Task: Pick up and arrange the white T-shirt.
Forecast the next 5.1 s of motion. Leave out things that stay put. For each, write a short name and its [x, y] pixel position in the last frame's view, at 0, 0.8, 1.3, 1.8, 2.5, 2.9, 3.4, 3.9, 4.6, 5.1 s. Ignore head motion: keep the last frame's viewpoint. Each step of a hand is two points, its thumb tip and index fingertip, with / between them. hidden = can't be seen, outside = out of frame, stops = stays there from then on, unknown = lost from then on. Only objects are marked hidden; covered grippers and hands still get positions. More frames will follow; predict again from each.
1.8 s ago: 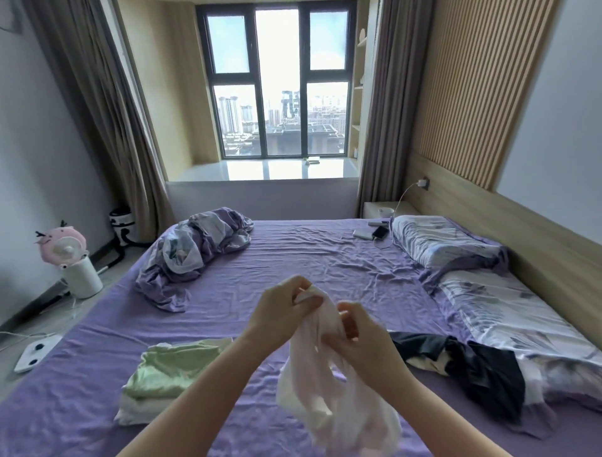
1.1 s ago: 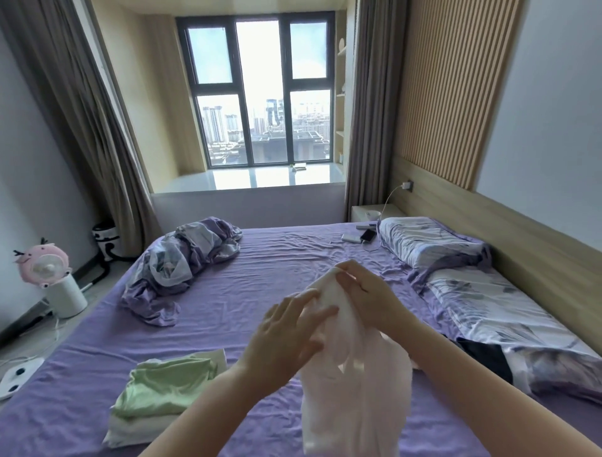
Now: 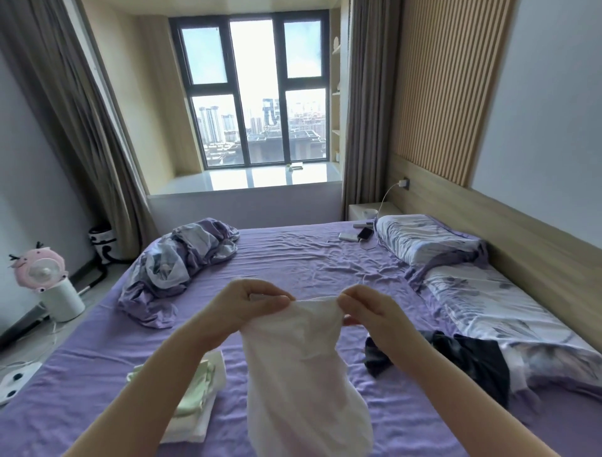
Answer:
white T-shirt: [303, 382] [330, 373] [309, 367] [281, 358] [312, 352] [300, 331] [332, 340] [352, 343] [317, 362] [345, 350]
left hand: [290, 302]/[295, 302] [298, 306]/[310, 282] [324, 273]/[328, 271] [287, 261]/[277, 258] [290, 267]/[294, 263] [309, 247]/[313, 233] [266, 305]/[275, 301] [272, 291]/[279, 285] [301, 275]/[314, 249] [320, 316]/[318, 306]
right hand: [337, 300]/[335, 309] [352, 264]/[354, 280] [330, 301]/[342, 316] [297, 286]/[298, 288] [332, 273]/[337, 276] [324, 245]/[338, 260] [359, 242]/[357, 256] [388, 260]/[385, 258] [307, 286]/[306, 290] [334, 253]/[324, 262]

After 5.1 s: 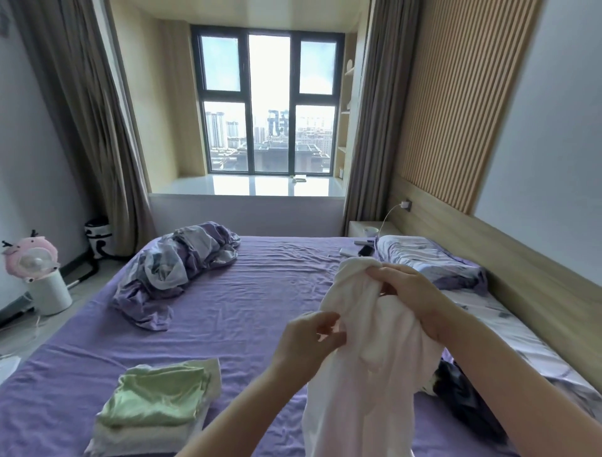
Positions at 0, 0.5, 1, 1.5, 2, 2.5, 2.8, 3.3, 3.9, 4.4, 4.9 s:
white T-shirt: [372, 367] [392, 373] [400, 374] [353, 361] [335, 358] [336, 373] [326, 370] [356, 394] [320, 355] [332, 370] [319, 367]
left hand: [345, 332]/[342, 321] [364, 348]/[376, 345] [357, 321]/[353, 327] [338, 256]/[343, 263] [324, 278]/[324, 259] [298, 302]/[289, 299] [276, 277]/[269, 287] [320, 305]/[315, 301] [223, 262]/[232, 262] [276, 323]/[285, 289] [269, 266]/[267, 269]
right hand: [366, 269]/[357, 277] [379, 275]/[368, 280] [398, 283]/[387, 284] [360, 303]/[369, 251] [328, 281]/[329, 282] [341, 299]/[343, 305] [348, 294]/[346, 292] [356, 315]/[354, 296] [410, 280]/[417, 299] [390, 285]/[402, 287] [387, 279]/[387, 285]

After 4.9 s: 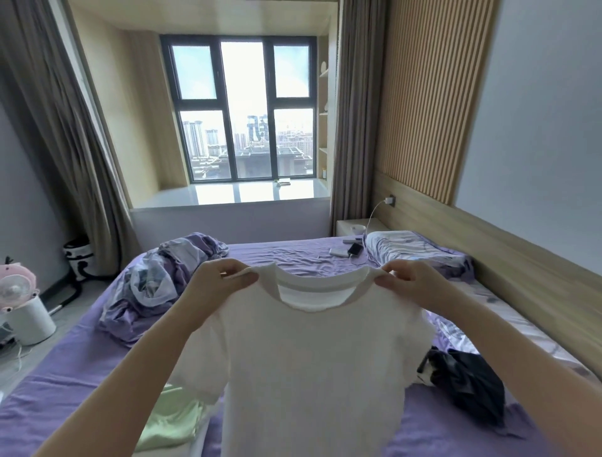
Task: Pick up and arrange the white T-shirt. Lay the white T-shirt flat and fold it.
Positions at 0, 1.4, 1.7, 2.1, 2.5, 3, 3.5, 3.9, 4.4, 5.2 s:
white T-shirt: [315, 372] outside outside outside outside outside outside outside outside outside
left hand: [257, 275]/[255, 278] [267, 378]/[266, 382] [266, 405]/[266, 408] [259, 391]/[263, 388] [299, 426]/[297, 406] [315, 430]/[304, 414] [373, 434]/[370, 434] [384, 438]/[378, 421] [383, 403]/[383, 408] [379, 397]/[388, 395]
right hand: [376, 277]/[376, 283] [369, 371]/[370, 374] [352, 391]/[355, 394] [365, 381]/[355, 377] [332, 431]/[331, 420] [324, 425]/[327, 408] [383, 442]/[379, 432] [397, 420]/[395, 425] [382, 431]/[385, 435] [388, 412]/[389, 418]

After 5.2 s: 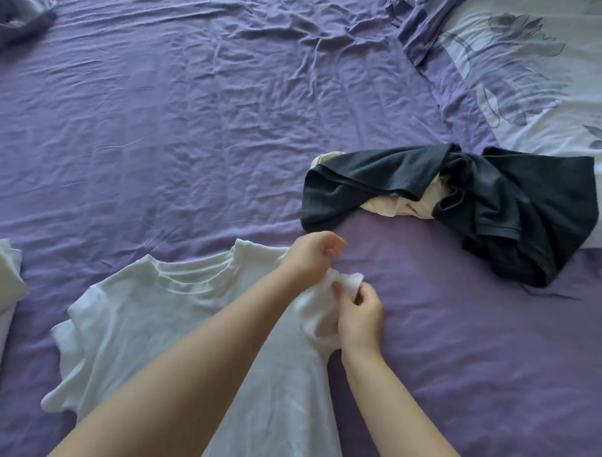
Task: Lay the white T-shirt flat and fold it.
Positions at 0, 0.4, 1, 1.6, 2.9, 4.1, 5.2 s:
white T-shirt: [216, 377] [202, 371] [215, 376] [206, 391] [156, 408] [207, 443] outside
left hand: [326, 251]/[344, 245] [328, 313]/[332, 277] [358, 261]/[356, 259] [253, 331]/[259, 317] [34, 329]/[33, 321] outside outside
right hand: [338, 280]/[338, 289] [316, 346]/[340, 304] [344, 353]/[353, 338] [293, 363]/[289, 344] [93, 341]/[92, 299] outside/[243, 436] outside

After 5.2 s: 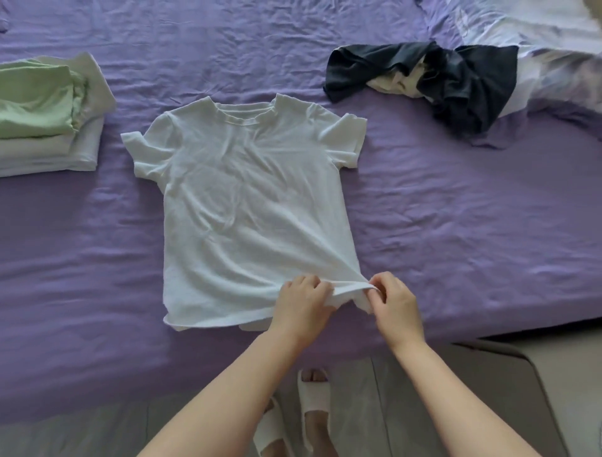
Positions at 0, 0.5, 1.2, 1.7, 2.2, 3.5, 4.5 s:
white T-shirt: [256, 207] [264, 208] [260, 211] [250, 212] [242, 219] [254, 208] [261, 216]
left hand: [326, 315]/[324, 297] [276, 307]/[276, 303] [239, 327]/[228, 315] [202, 306]/[189, 288] [184, 318]/[176, 302] [249, 314]/[251, 311] [183, 283]/[179, 264]
right hand: [369, 287]/[371, 290] [368, 306]/[366, 287] [256, 331]/[252, 311] [251, 296]/[250, 296] [232, 311]/[231, 311] [325, 308]/[321, 306] [354, 256]/[356, 253]

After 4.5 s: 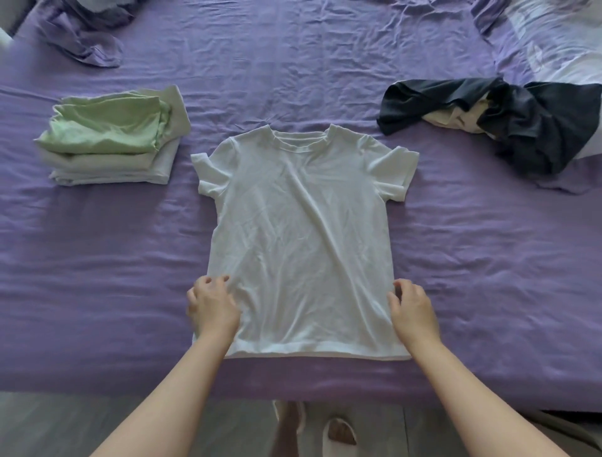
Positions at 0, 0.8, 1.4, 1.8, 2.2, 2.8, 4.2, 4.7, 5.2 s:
white T-shirt: [303, 240] [293, 230] [304, 215] [301, 223] [308, 228] [282, 214] [273, 196] [270, 187] [293, 196]
left hand: [224, 295]/[223, 277] [334, 235]/[342, 233] [393, 169]/[392, 171] [345, 204]/[356, 194] [236, 240]/[236, 230] [216, 263]/[194, 241] [213, 177]/[202, 176] [201, 185]/[200, 179] [236, 177]/[239, 170]
right hand: [392, 293]/[395, 289] [388, 255]/[394, 254] [395, 252]/[398, 255] [384, 236]/[377, 224] [268, 222]/[264, 216] [208, 192]/[201, 196] [205, 137]/[204, 141] [195, 146]/[190, 149] [254, 149]/[246, 151]

